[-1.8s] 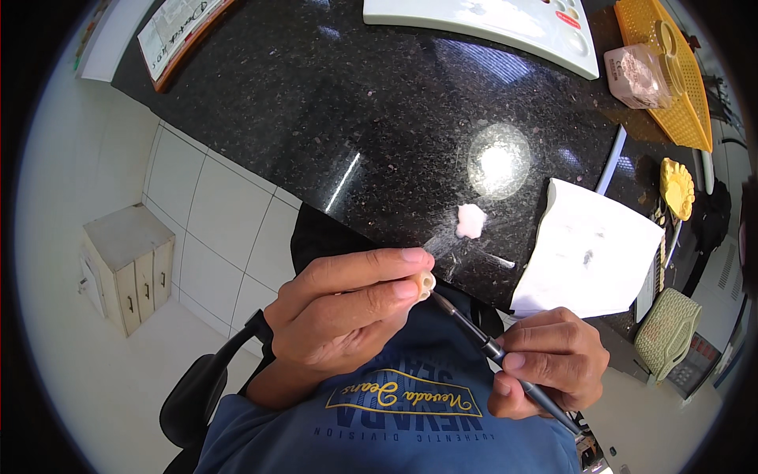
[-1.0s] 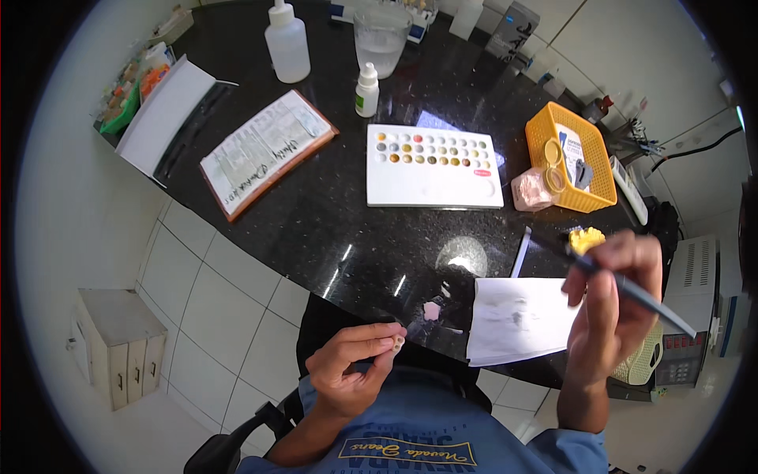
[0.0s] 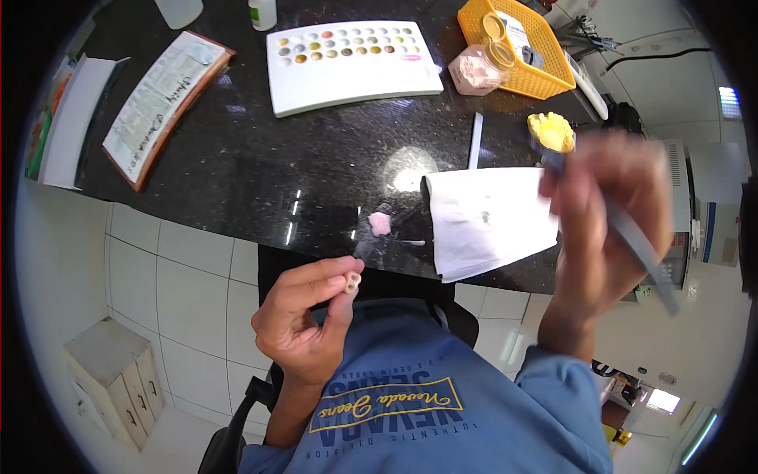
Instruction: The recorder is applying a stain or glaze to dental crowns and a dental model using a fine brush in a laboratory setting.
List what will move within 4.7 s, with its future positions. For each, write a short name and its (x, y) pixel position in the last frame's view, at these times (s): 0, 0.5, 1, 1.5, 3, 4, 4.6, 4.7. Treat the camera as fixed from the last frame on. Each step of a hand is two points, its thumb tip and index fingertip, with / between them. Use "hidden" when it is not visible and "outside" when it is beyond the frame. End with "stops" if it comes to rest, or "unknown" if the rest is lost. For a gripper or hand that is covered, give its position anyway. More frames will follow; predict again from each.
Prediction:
small ivory dental crown bridge: (352, 282) (443, 315) (367, 290) (363, 286) (373, 281) hidden (371, 284) (370, 284)
fine black-handled brush: (606, 211) (523, 268) (519, 296) (457, 279) (451, 313) (450, 313) (477, 288) (476, 283)
left hand: (350, 283)/(337, 277) (435, 313)/(434, 313) (369, 291)/(350, 287) (362, 285)/(346, 283) (367, 282)/(355, 285) unknown
right hand: (554, 170)/(560, 148) (514, 272)/(524, 261) (505, 301)/(516, 285) (438, 284)/(455, 267) (444, 335)/(459, 315) (442, 336)/(455, 314) (457, 316)/(466, 300) (460, 312)/(468, 296)

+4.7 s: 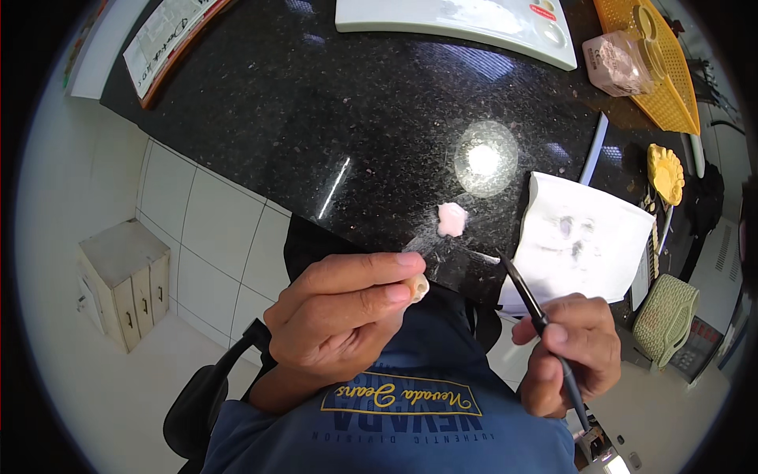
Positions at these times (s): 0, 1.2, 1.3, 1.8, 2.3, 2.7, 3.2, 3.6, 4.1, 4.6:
fine black-handled brush: (546, 333) (507, 347) (498, 352) (493, 351) (493, 351) (493, 352) (505, 350) (520, 320) (517, 318) (501, 348)
left hand: (408, 279)/(398, 290) (419, 286)/(415, 287) (422, 288)/(417, 286) unknown
right hand: (512, 357)/(532, 347) (478, 366)/(512, 354) (469, 363)/(503, 354) (465, 358)/(500, 352) (463, 364)/(498, 353) (464, 363)/(497, 353) (471, 368)/(500, 354) (494, 319)/(528, 306) (487, 318)/(521, 305) (466, 372)/(499, 360)

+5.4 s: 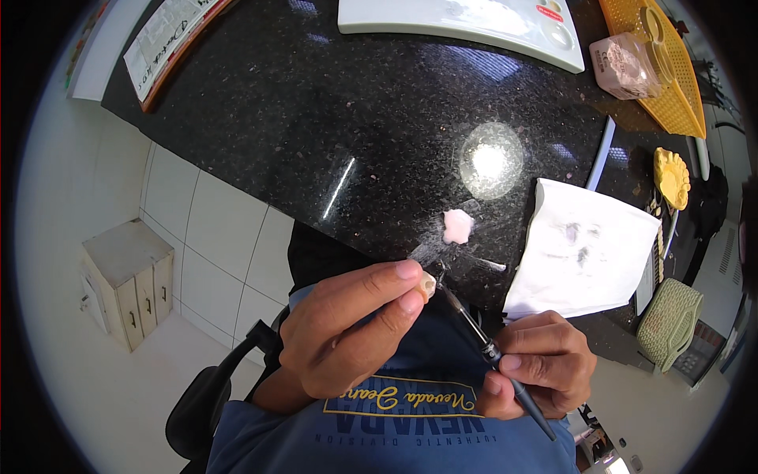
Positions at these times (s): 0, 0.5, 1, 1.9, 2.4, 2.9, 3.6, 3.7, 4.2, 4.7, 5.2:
small ivory dental crown bridge: (426, 286) hidden hidden (425, 288) (423, 288) (424, 288) (424, 288) (423, 289) (424, 292) (412, 291) (400, 299)
fine black-handled brush: (496, 358) (493, 361) (494, 360) (492, 359) (491, 359) (495, 357) (495, 361) (493, 361) (562, 352) (543, 326) (533, 324)
right hand: (465, 369)/(499, 361) (464, 369)/(497, 360) (466, 368)/(497, 360) (466, 369)/(495, 359) (465, 368)/(494, 359) (466, 368)/(496, 358) (467, 375)/(499, 361) (465, 375)/(497, 363) (527, 375)/(555, 352) (522, 319)/(553, 302) (509, 312)/(542, 303)

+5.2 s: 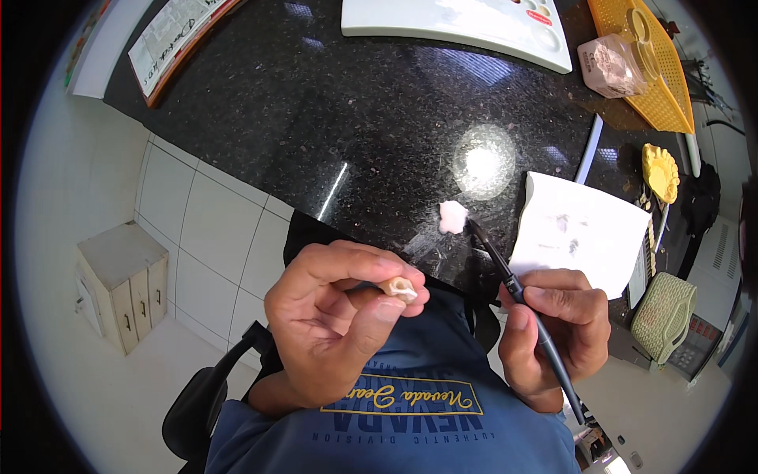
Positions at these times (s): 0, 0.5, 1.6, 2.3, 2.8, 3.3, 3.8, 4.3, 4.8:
small ivory dental crown bridge: (400, 288) (410, 291) (415, 295) (418, 294) (418, 294) (417, 294) (417, 295) (417, 295) (411, 301)
fine black-handled brush: (529, 313) (528, 314) (513, 321) (508, 353) (502, 353) (505, 353) (501, 354) (517, 353) (517, 317)
left hand: (399, 303)/(383, 265) (405, 302)/(396, 266) (407, 303)/(408, 275) (409, 306)/(414, 274) unknown
right hand: (505, 302)/(537, 292) (500, 303)/(532, 297) (488, 309)/(518, 305) (481, 371)/(508, 355) (476, 373)/(503, 356) (480, 374)/(507, 358) (479, 374)/(507, 359) (493, 369)/(518, 353) (493, 319)/(522, 309)

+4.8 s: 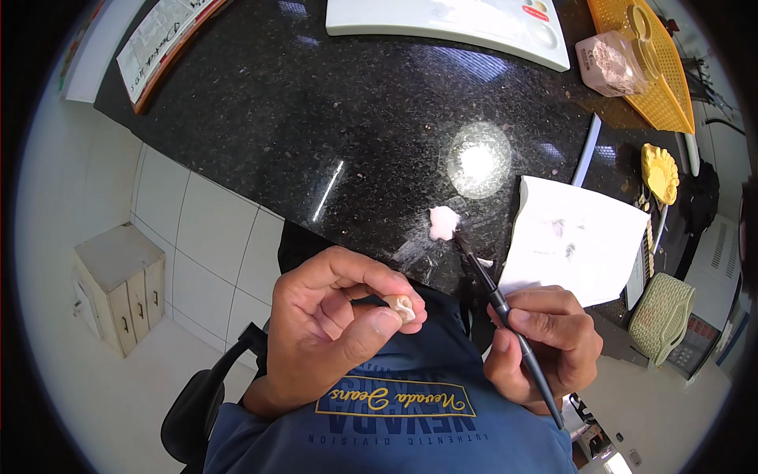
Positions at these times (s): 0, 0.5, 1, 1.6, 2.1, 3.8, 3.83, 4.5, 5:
fine black-handled brush: (510, 322) (509, 323) (522, 334) (497, 360) stops
right hand: (486, 324)/(515, 316) (483, 324)/(513, 318) (498, 349)/(526, 337) (476, 379)/(504, 365) stops

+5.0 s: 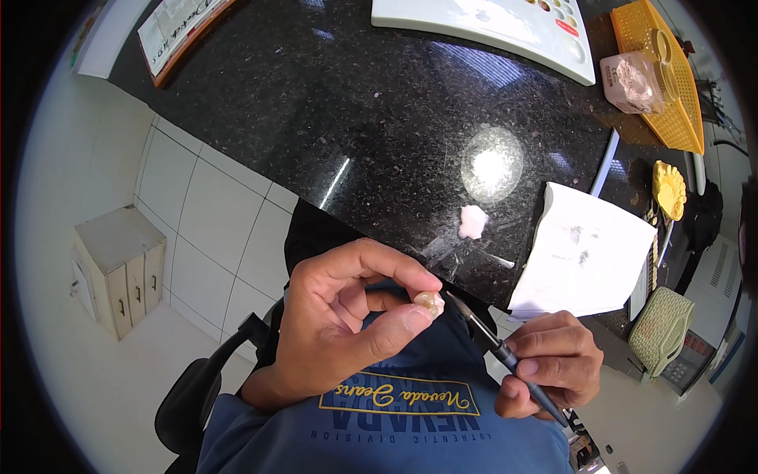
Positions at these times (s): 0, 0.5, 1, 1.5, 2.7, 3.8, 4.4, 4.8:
fine black-handled brush: (508, 358) (505, 361) (505, 362) (510, 360) (527, 363) (513, 360) stops
right hand: (485, 382)/(518, 369) (481, 392)/(513, 372) (484, 389)/(514, 372) (488, 390)/(519, 372) (520, 377)/(538, 370) (495, 376)/(519, 364) stops

